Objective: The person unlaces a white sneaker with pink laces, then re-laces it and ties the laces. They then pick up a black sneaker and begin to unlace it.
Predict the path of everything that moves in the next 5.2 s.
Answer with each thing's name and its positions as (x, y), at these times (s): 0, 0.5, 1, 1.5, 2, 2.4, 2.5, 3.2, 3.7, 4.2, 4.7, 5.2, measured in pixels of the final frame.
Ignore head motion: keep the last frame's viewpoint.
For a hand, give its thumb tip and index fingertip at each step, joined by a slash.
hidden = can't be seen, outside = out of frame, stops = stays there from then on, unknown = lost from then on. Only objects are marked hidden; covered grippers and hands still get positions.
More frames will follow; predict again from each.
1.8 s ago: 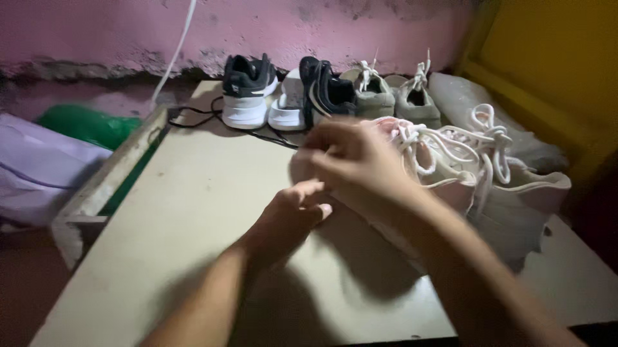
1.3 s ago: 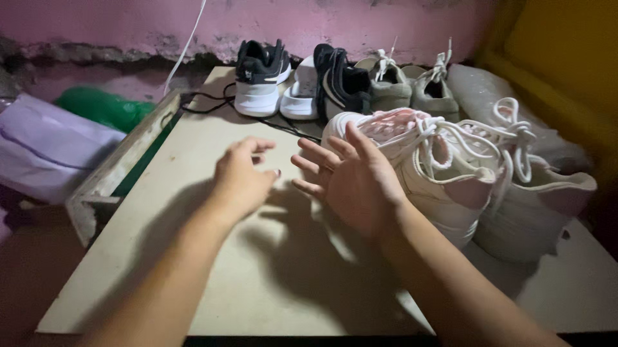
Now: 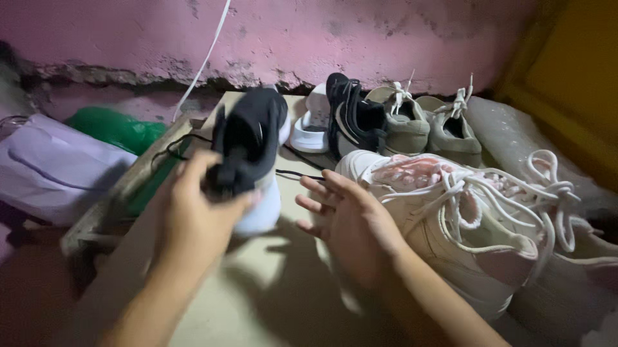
black sneaker with white sole: (247, 154) (269, 235) (267, 234) (264, 262) stops
black shoelace: (183, 147) (183, 147) (242, 132) (293, 128) (286, 142) (318, 130) (320, 127) (316, 109) (306, 79) (328, 116) (333, 111) (316, 109)
left hand: (254, 198)/(222, 168) (193, 184)/(215, 183) (234, 126)/(228, 130) (287, 108)/(286, 122) (279, 129)/(272, 135) (313, 121)/(302, 129) (291, 115)/(282, 125) (305, 106)/(296, 122) (285, 62)/(278, 72) (267, 127)/(257, 140) (323, 96)/(314, 107) (215, 95)/(223, 112)
right hand: (333, 171)/(317, 172) (297, 197)/(313, 170) (297, 192)/(309, 168) (338, 109)/(330, 104) (342, 148)/(355, 118) (325, 131)/(322, 128) (352, 127)/(355, 125) (326, 112)/(317, 119) (374, 99)/(369, 119) (412, 93)/(399, 110) (340, 122)/(344, 90) (371, 124)/(377, 126)

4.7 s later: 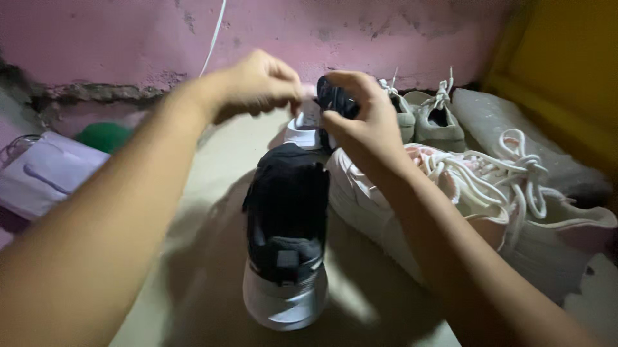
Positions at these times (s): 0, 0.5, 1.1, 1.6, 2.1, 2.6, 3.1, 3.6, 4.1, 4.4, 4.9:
black sneaker with white sole: (286, 231) (286, 231) (286, 231) (287, 237) (277, 244) (274, 239) (237, 233) (268, 228) (268, 223) (274, 220) (265, 213)
black shoelace: (319, 104) (304, 105) (332, 169) (337, 189) (313, 185) (316, 193) (315, 193) (325, 250) (322, 186) (329, 202) (332, 201)
left hand: (309, 92)/(302, 104) (211, 98)/(219, 115) (284, 123)/(277, 114) (273, 164)/(264, 161) (291, 114)/(285, 97) (295, 171)/(279, 174) (234, 165)/(242, 172) (244, 167)/(238, 164) (257, 159)/(244, 132) (266, 152)/(276, 123) (268, 134)/(267, 90)
right hand: (326, 113)/(327, 85) (356, 116)/(362, 118) (329, 114)/(323, 102) (356, 138)/(353, 134) (322, 184)/(321, 180) (316, 180)/(322, 184) (352, 118)/(351, 119) (293, 227)/(318, 228) (343, 127)/(341, 132) (313, 165)/(311, 165) (316, 166)/(317, 164)

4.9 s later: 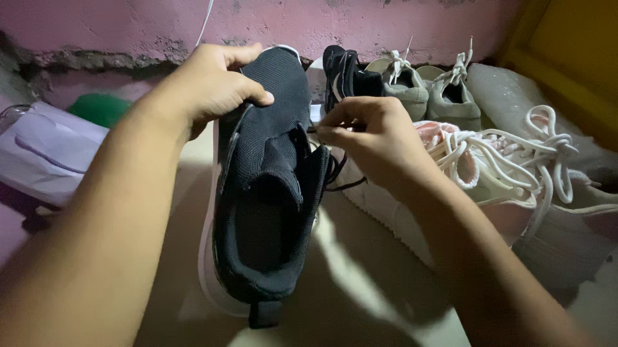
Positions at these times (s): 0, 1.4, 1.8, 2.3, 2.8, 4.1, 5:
black sneaker with white sole: (265, 183) (268, 200) (275, 212) (269, 205) (262, 202) (228, 208) (248, 205)
black shoelace: (336, 173) (336, 189) (314, 134) (342, 202) (308, 121) (307, 158) (319, 174)
left hand: (268, 99)/(268, 51) (279, 117)/(280, 82) (266, 109)/(273, 84) (270, 106)/(269, 84) (242, 87)/(270, 103) (190, 124)/(210, 126) (236, 93)/(260, 101)
right hand: (319, 135)/(320, 133) (327, 146)/(321, 145) (319, 155)/(313, 151) (307, 166)/(300, 150) (310, 158)/(310, 155) (407, 60)/(404, 59) (299, 148)/(298, 139)

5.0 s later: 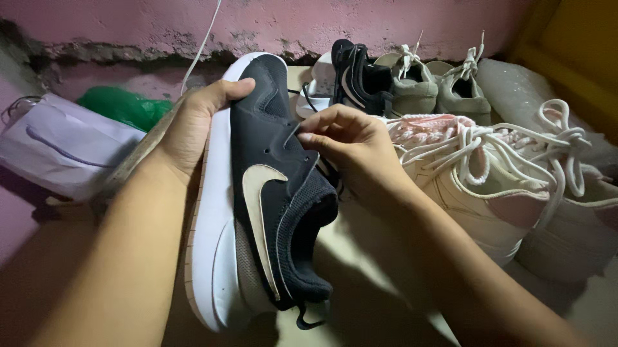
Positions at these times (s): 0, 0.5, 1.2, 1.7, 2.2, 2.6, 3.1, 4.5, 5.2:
black sneaker with white sole: (259, 193) (270, 190) (279, 191) (222, 173) (196, 161) (209, 172) (189, 161) (171, 166) (162, 197)
black shoelace: (326, 166) (310, 99) (329, 149) (298, 98) (280, 144) (291, 158) (282, 139) (296, 114) (271, 152)
left hand: (246, 83)/(269, 91) (257, 85)/(277, 90) (266, 95)/(277, 105) (190, 83)/(201, 90) (190, 70)/(206, 77) (221, 83)/(232, 90) (179, 70)/(197, 76) (143, 56)/(174, 70) (222, 98)/(215, 75)
right hand: (307, 139)/(306, 131) (313, 120)/(315, 113) (322, 105)/(321, 107) (389, 72)/(389, 75) (302, 132)/(301, 104) (270, 102)/(270, 126) (318, 148)/(323, 167) (328, 125)/(330, 119) (287, 39)/(274, 31)

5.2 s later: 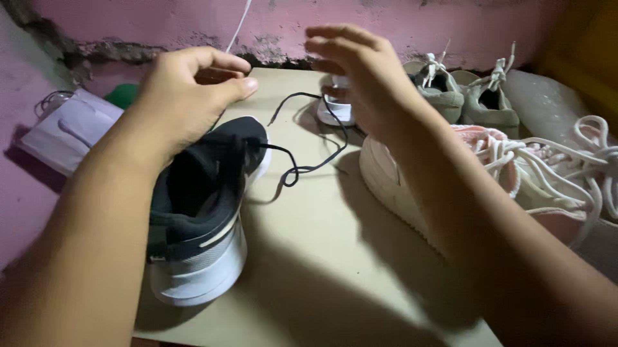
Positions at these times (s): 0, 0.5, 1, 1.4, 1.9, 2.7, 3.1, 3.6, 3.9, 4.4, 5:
black sneaker with white sole: (205, 207) (205, 207) (205, 207) (205, 207) (205, 207) (205, 207) (205, 207) (205, 207) (205, 207) (205, 207) (212, 217)
left hand: (249, 101)/(243, 78) (298, 116)/(297, 100) (474, 245)/(490, 266) (493, 254)/(510, 276) (502, 258)/(518, 280) (523, 261)/(541, 282) (525, 263)/(542, 285) (531, 272)/(547, 295) (441, 242)/(441, 251) (144, 91)/(148, 98) (221, 137)/(233, 131)
right hand: (318, 47)/(305, 38) (294, 101)/(290, 100) outside/(300, 3) (307, 12)/(298, 10) (287, 87)/(284, 95) (308, 76)/(302, 82) (314, 79)/(308, 86) (321, 75)/(314, 80) (328, 73)/(321, 81) (325, 103)/(318, 112) (294, 164)/(294, 158)

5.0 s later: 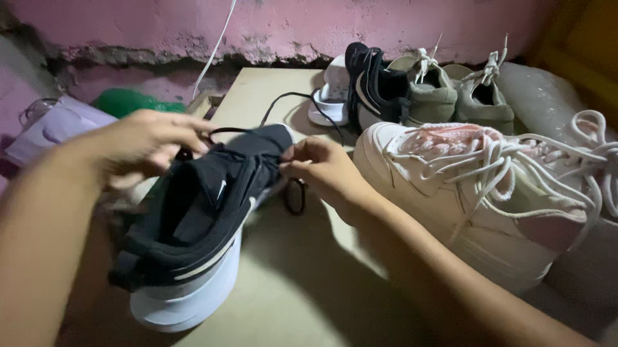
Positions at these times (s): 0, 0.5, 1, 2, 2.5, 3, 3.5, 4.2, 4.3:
black sneaker with white sole: (201, 224) (217, 215) (219, 208) (205, 209) stops
black shoelace: (285, 159) (279, 113) (254, 111) (287, 156) (289, 128) (271, 172) (291, 186) (293, 172) (293, 173)
left hand: (208, 142)/(221, 135) (222, 126)/(210, 140) (156, 89)/(165, 99) (218, 24)/(233, 35) (267, 40)/(278, 47) outside/(240, 4) (314, 106)/(305, 129) (328, 43)/(333, 34) (333, 46)/(335, 39)
right hand: (285, 165)/(284, 159) (261, 147)/(285, 155) (284, 159)/(284, 157) (315, 135)/(324, 127) (284, 104)/(287, 97) (289, 107)/(286, 121) (342, 56)/(331, 59) (290, 105)/(286, 121) (290, 106)/(286, 122)

